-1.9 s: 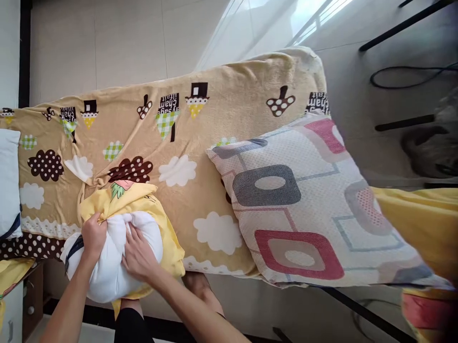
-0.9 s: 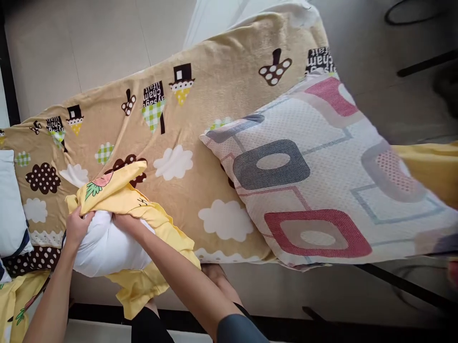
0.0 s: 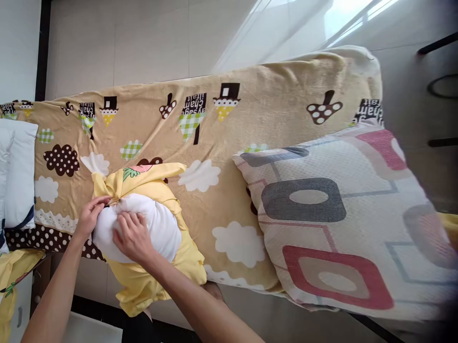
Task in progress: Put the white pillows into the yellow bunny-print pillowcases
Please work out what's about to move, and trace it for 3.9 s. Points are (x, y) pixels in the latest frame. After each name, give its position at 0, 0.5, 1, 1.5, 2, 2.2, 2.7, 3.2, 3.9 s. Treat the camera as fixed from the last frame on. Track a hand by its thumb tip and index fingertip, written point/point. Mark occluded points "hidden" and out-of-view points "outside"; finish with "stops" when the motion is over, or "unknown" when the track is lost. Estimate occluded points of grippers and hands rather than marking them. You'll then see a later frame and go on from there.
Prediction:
white pillow: (140, 229) (145, 227) (138, 220) (135, 223) (124, 227) (123, 220) (123, 233) (180, 202) (173, 240)
yellow bunny-print pillowcase: (150, 246) (151, 251) (144, 254) (144, 247) (141, 243) (141, 241) (139, 221) (158, 215) (167, 234)
left hand: (104, 205)/(108, 198) (112, 210)/(112, 208) (91, 215)/(90, 222) (91, 226)/(94, 232) (99, 251)/(97, 251) (91, 235)/(90, 238) (92, 234)/(81, 246) (158, 246)/(157, 238) unknown
right hand: (117, 234)/(115, 221) (116, 241)/(108, 222) (103, 226)/(94, 214) (105, 222)/(102, 204) (163, 226)/(165, 209) (155, 208)/(158, 193) (168, 256)/(170, 253) (207, 245)/(198, 228) (231, 282)/(239, 293)

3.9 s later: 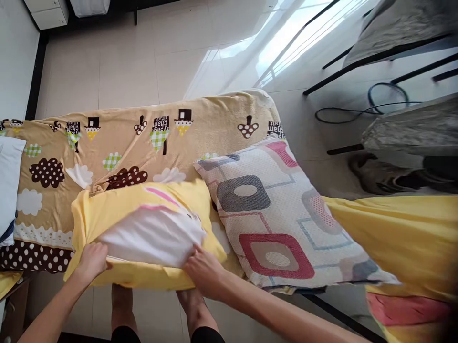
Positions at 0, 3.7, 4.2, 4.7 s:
white pillow: (149, 235) (150, 244) (146, 231) (129, 258)
yellow bunny-print pillowcase: (143, 231) (142, 227) (138, 234) (134, 216)
right hand: (193, 264)/(198, 270) (216, 244)/(216, 247) (175, 198)/(181, 211) unknown

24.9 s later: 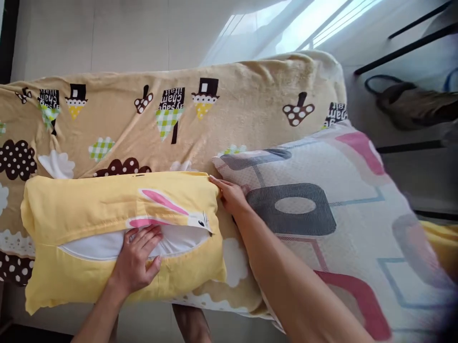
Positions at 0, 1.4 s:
white pillow: (125, 244) (120, 232)
yellow bunny-print pillowcase: (123, 233) (115, 222)
left hand: (157, 252)/(162, 233) (150, 244)/(153, 239)
right hand: (205, 175)/(207, 178) (200, 258)/(191, 256)

